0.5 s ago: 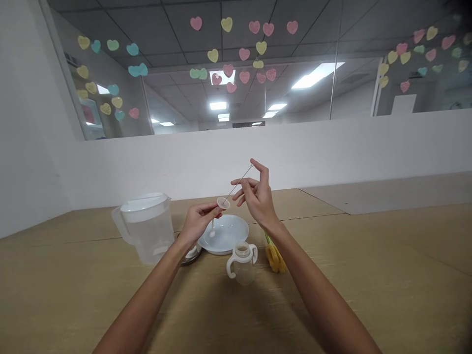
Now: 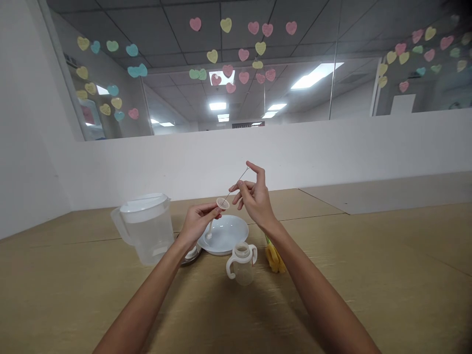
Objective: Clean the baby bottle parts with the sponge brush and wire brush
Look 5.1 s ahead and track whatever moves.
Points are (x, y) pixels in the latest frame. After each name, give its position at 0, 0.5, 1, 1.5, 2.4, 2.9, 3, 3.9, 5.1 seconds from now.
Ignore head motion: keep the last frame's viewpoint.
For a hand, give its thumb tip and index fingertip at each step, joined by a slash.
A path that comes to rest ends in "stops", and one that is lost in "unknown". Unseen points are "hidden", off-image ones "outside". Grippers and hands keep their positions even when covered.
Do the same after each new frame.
thin wire straw brush: (231, 191) (228, 196) (228, 200) (225, 201) (230, 202) (235, 194) (237, 193) (273, 176) (238, 188)
left hand: (223, 209)/(224, 204) (224, 209)/(225, 205) (226, 210)/(227, 207) (225, 208)/(226, 207) (227, 212)/(230, 217) (224, 209)/(226, 219) (223, 209)/(223, 222) (218, 208)/(221, 207) (223, 211)/(226, 207)
right hand: (239, 182)/(246, 164) (236, 186)/(239, 170) (234, 192)/(232, 176) (231, 194)/(225, 186) (238, 191)/(235, 194) (253, 176)/(250, 178) (256, 175)/(253, 177) (311, 155)/(311, 158) (244, 179)/(249, 161)

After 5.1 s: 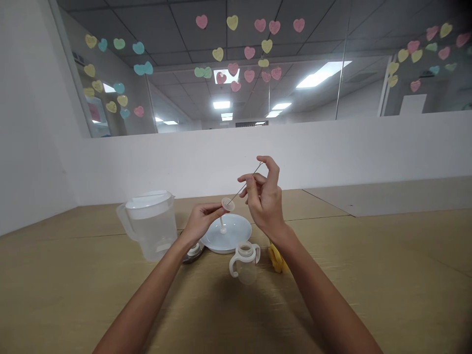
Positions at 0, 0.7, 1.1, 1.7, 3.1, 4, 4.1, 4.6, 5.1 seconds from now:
thin wire straw brush: (244, 186) (239, 187) (238, 188) (237, 189) (235, 193) stops
right hand: (250, 178)/(255, 159) (244, 186)/(246, 160) (242, 185)/(247, 161) (241, 186)/(246, 163) (240, 192)/(242, 169) (236, 196)/(239, 175) (236, 197)/(238, 175) (236, 196)/(238, 177) (235, 196)/(236, 180)

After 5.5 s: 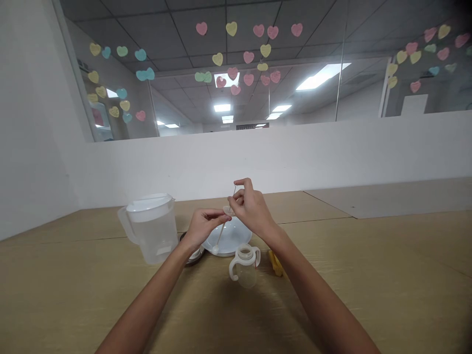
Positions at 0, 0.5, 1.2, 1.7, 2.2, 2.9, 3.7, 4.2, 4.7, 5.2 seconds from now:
thin wire straw brush: (232, 196) (226, 203) (228, 204) (229, 204) (232, 198) (236, 197) (246, 192) (275, 174) (256, 190) (252, 203)
weighted straw with round disc: (224, 222) (222, 220) (220, 219) (220, 218) (220, 214) (222, 215) (221, 216) (214, 215) (218, 225) (219, 234)
left hand: (230, 218)/(231, 216) (229, 215)/(229, 215) (227, 214)/(227, 212) (228, 214)/(229, 212) (226, 213)/(228, 209) (227, 215)/(230, 214) (225, 216)/(227, 216) (217, 214)/(219, 210) (220, 227)/(221, 229) (217, 236)/(220, 235)
right hand: (232, 199)/(233, 185) (229, 201)/(229, 198) (232, 205)/(221, 206) (234, 197)/(232, 200) (241, 186)/(239, 190) (252, 180)/(251, 182) (267, 171)/(267, 173) (310, 159)/(310, 161) (283, 171)/(283, 172) (268, 185)/(266, 187)

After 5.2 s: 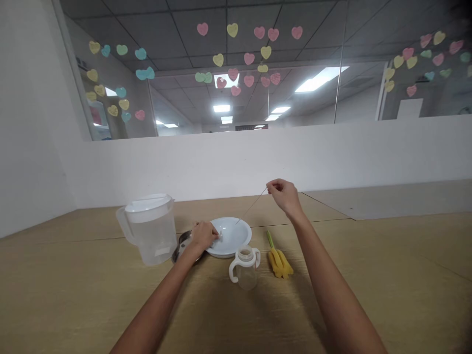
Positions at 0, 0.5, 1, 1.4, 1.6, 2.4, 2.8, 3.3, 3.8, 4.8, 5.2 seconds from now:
thin wire straw brush: (252, 205) (250, 214) (243, 221) (244, 226) (242, 226) hidden hidden (230, 235) (230, 235) hidden hidden
weighted straw with round disc: (219, 235) (230, 238) (227, 227) (228, 218) (234, 216) (245, 224) (245, 245) (246, 254) stops
white collar with clear nipple: (194, 255) (194, 255) (194, 255) (194, 255) (194, 255) hidden hidden (193, 252) (188, 240) (218, 212) (222, 212)
left hand: (217, 237)/(219, 236) (230, 239)/(230, 239) (227, 224)/(227, 226) (230, 213)/(230, 212) (233, 213)/(232, 211) (246, 222)/(247, 220) (245, 242)/(245, 241) (191, 253)/(193, 247) (189, 237)/(184, 237) (216, 200)/(217, 204) (219, 203)/(220, 204)
right hand: (269, 186)/(267, 188) (266, 193)/(262, 195) (258, 208)/(254, 210) (257, 222)/(255, 224) (255, 219)/(253, 222) (246, 211)/(245, 223) (241, 244)/(246, 238) (241, 245)/(242, 235) (239, 229)/(240, 224) (207, 214)/(219, 188) (213, 214)/(217, 189)

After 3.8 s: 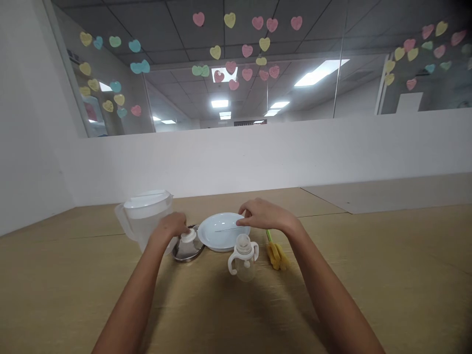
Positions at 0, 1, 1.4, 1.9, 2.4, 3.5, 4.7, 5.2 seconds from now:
white collar with clear nipple: (188, 235) (217, 206) (221, 206) (225, 205) (251, 200) (244, 238) (247, 248) (248, 245)
left hand: (188, 232)/(184, 232) (215, 194)/(216, 198) (218, 197)/(219, 199) (221, 196)/(222, 195) (236, 246)/(235, 223) (242, 264)/(224, 259) (239, 261)/(223, 256) (243, 271)/(231, 259)
right hand: (238, 223)/(239, 218) (206, 208)/(218, 183) (212, 208)/(215, 183) (213, 209)/(216, 203) (241, 212)/(246, 208) (250, 251)/(236, 239) (236, 254)/(242, 243) (244, 249)/(251, 241)

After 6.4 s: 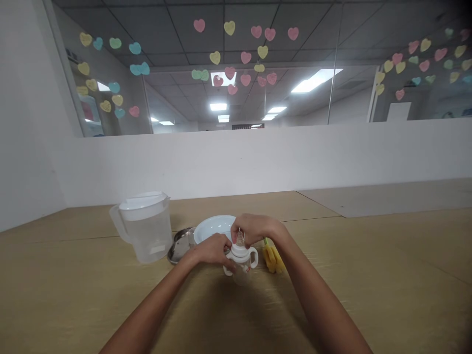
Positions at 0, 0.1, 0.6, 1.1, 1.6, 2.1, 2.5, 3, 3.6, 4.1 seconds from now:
left hand: (237, 271)/(223, 254) (237, 271)/(223, 254) (237, 272)/(222, 255) (237, 272)/(223, 258) (236, 273)/(224, 259) (236, 272)/(224, 258) (236, 273)/(223, 259) (236, 273)/(223, 259) (235, 273)/(223, 260) (239, 273)/(230, 262)
right hand: (249, 245)/(236, 245) (248, 244)/(236, 245) (248, 241)/(235, 245) (243, 245)/(231, 238) (240, 244)/(240, 241) (244, 243)/(236, 243) (240, 243)/(233, 236) (232, 241)/(235, 232) (235, 253)/(241, 246) (240, 260)/(231, 234)

